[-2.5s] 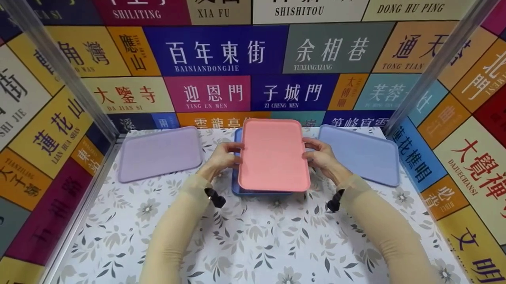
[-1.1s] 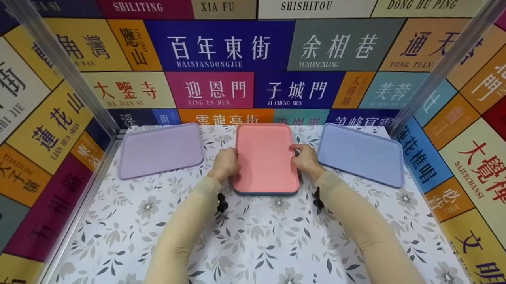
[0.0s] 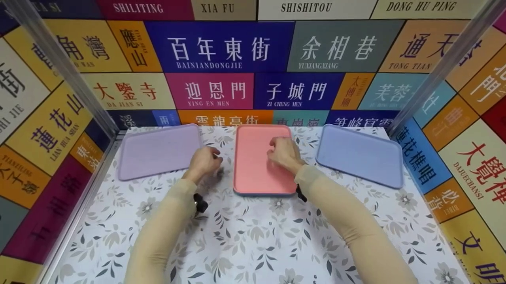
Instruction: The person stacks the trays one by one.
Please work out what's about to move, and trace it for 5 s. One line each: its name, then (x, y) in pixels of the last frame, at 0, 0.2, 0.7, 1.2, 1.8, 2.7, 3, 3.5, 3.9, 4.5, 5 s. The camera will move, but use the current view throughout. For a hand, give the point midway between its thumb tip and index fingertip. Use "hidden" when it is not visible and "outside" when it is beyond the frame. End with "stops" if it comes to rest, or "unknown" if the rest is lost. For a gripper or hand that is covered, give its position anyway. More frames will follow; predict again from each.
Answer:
light purple tray: (160, 151) (160, 151) (160, 151) (160, 151) (162, 150) (166, 153) (169, 155) (172, 154) (174, 146) (188, 145) (198, 148)
left hand: (226, 153) (216, 151) (185, 149) (146, 155) (129, 160) (130, 167) (135, 168) (140, 170) (142, 162) (160, 163) (170, 165)
right hand: (274, 144) (264, 143) (235, 146) (215, 149) (203, 154) (214, 152) (218, 150) (221, 145) (222, 141) (229, 140) (224, 150)

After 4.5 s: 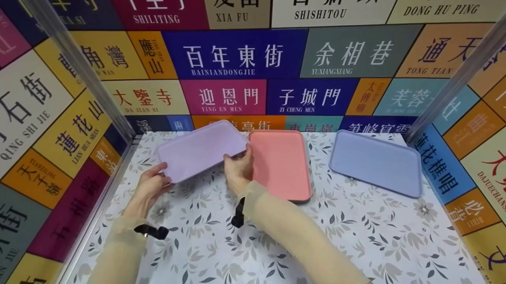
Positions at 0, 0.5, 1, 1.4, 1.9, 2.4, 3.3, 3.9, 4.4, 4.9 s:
light purple tray: (202, 151) (211, 153) (213, 155) (208, 161) (214, 169) (228, 165) (269, 159) (279, 162) stops
left hand: (174, 168) (184, 170) (185, 165) (180, 157) (193, 158) (205, 157) (244, 155) (256, 157) stops
right hand: (241, 146) (236, 155) (242, 155) (243, 155) (251, 157) (263, 149) (300, 144) (310, 150) (309, 153) (310, 154)

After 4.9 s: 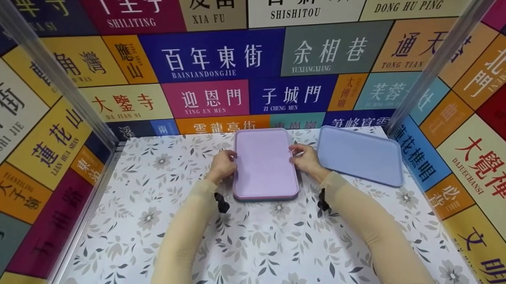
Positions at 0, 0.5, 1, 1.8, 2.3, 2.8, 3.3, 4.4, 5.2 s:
left hand: (240, 157) (240, 158) (241, 157) (281, 147) (303, 148) (317, 153) (323, 155) (318, 152) (318, 146)
right hand: (295, 151) (295, 152) (295, 153) (327, 157) (361, 157) (394, 161) (409, 170) (407, 170) (402, 165)

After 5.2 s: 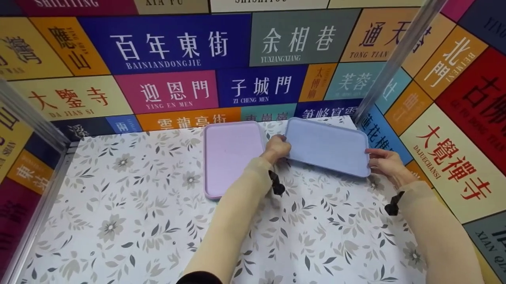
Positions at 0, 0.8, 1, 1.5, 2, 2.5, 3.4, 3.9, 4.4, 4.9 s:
light blue tray: (327, 147) (321, 145) (316, 143) (304, 136) (308, 134) (306, 136) (293, 148) (275, 154) (259, 151) (243, 156)
left hand: (291, 138) (284, 135) (278, 135) (268, 136) (271, 136) (271, 139) (256, 132) (249, 139) (233, 145) (218, 155)
right hand: (369, 153) (365, 147) (361, 144) (354, 141) (344, 145) (325, 148) (326, 153) (313, 154) (297, 145) (278, 148)

